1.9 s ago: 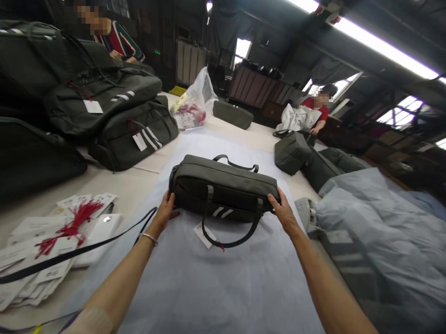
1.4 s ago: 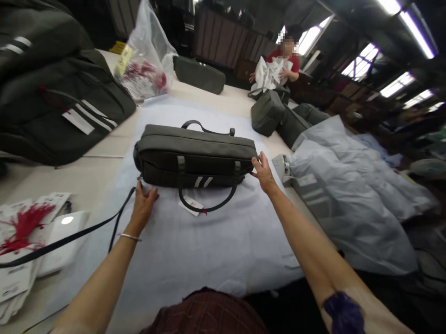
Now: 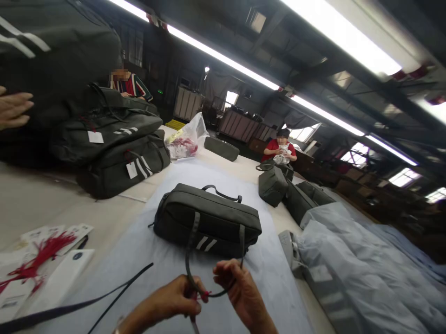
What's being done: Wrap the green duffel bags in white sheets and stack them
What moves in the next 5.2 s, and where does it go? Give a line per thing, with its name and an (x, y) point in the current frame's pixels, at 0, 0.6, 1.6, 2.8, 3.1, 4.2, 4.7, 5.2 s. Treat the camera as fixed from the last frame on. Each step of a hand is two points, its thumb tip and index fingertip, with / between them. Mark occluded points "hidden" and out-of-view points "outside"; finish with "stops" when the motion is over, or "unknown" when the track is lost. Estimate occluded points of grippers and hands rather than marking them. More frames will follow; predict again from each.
green duffel bag with white stripes: (208, 223) (209, 223) (209, 222) (203, 224) (197, 226) (199, 222) (199, 233) (202, 239)
left hand: (201, 306)/(205, 296) (184, 189)/(184, 188) (214, 207)/(223, 192) unknown
right hand: (233, 264)/(227, 268) (226, 210)/(229, 193) (215, 194)/(214, 193) (210, 269)/(212, 243) (237, 212)/(240, 197) (256, 209)/(251, 212) (261, 220)/(257, 226) (262, 224)/(257, 230)

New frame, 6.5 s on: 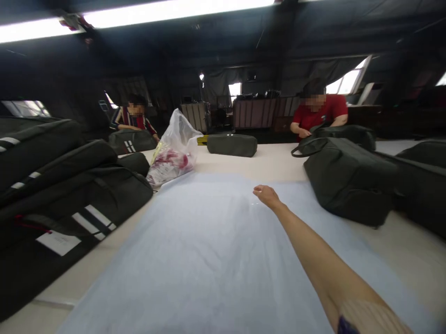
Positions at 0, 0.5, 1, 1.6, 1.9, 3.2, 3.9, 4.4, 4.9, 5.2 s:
white wrapping sheet: (206, 264) (198, 270) (197, 268) outside hidden outside outside outside outside outside
right hand: (255, 193)/(254, 191) (253, 202)/(253, 200) (241, 222)/(245, 224) unknown

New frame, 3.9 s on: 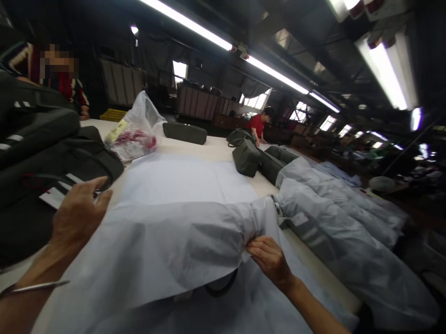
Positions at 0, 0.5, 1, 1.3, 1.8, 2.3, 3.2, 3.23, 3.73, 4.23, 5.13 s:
white wrapping sheet: (178, 246) (191, 237) (198, 232) (198, 236) (192, 242) (185, 245) (186, 244) (186, 246) (188, 316) (185, 332) outside
left hand: (117, 192)/(114, 182) (242, 260)/(256, 241) (240, 258)/(255, 242) (241, 259)/(257, 244) (242, 239)/(243, 223) (238, 231)/(245, 217) (243, 256)/(252, 251) (242, 257)/(252, 252) (236, 262)/(249, 252) (236, 260)/(248, 252) (235, 264)/(249, 256)
right hand: (252, 252)/(247, 252) (252, 257)/(249, 256) (277, 211)/(273, 213) (286, 222)/(283, 224) (253, 219)/(248, 208) (246, 221)/(250, 224) (258, 259)/(247, 253) (258, 259)/(248, 254) outside outside unknown

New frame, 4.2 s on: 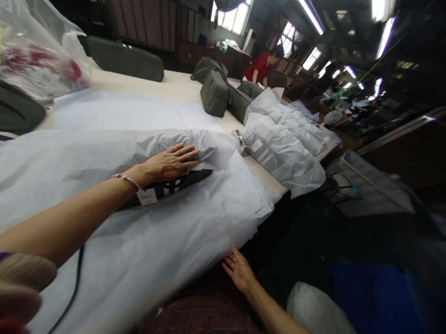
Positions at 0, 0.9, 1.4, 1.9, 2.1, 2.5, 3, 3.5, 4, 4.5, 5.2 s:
white wrapping sheet: (150, 218) (164, 213) (151, 187) (155, 165) (157, 159) (165, 154) (168, 157) (164, 174) (164, 167) (146, 165) (145, 161)
left hand: (187, 171)/(199, 165) (186, 173)/(198, 166) (184, 164)/(191, 161) (164, 119)/(175, 127) (183, 134)/(173, 124) (180, 127)/(179, 129) (183, 128)/(178, 132) (2, 132)/outside (7, 277)/(46, 247) outside/(48, 232) outside/(10, 124)

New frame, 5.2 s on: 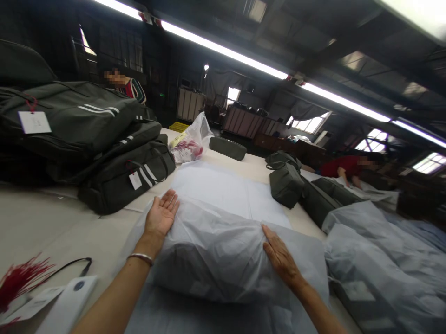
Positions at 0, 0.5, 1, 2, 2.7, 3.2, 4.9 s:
white wrapping sheet: (220, 250) (217, 250) (217, 243) (209, 249) (229, 254) (250, 255) (234, 250)
left hand: (157, 197)/(170, 190) (222, 217)/(221, 212) (218, 207)/(213, 210) (273, 254)/(272, 240) (266, 254)/(268, 239) (259, 254)/(267, 238) (272, 261)/(273, 240)
right hand: (265, 244)/(262, 227) (265, 244)/(263, 226) (263, 241)/(261, 222) (261, 214)/(256, 222) (348, 269)/(341, 269) (332, 268)/(329, 272) (329, 247)/(328, 254)

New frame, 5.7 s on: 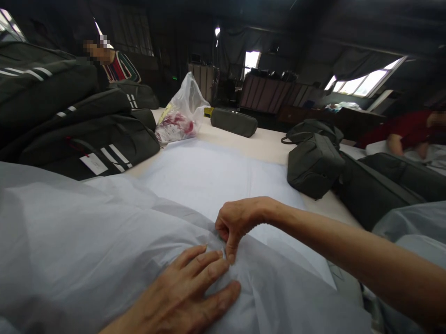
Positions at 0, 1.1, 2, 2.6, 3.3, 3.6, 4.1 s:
white wrapping sheet: (153, 264) (137, 292) (92, 296) (59, 277) (78, 299) (70, 306) (61, 308)
left hand: (219, 322)/(242, 293) outside/(243, 295) outside outside/(4, 241) (83, 251)/(108, 219) (97, 216)/(110, 213) (116, 216)/(112, 214)
right hand: (231, 271)/(232, 246) (235, 249)/(233, 214) (203, 266)/(217, 238) (143, 259)/(152, 225) (125, 251)/(144, 221) (118, 261)/(137, 225) (42, 289)/(96, 227)

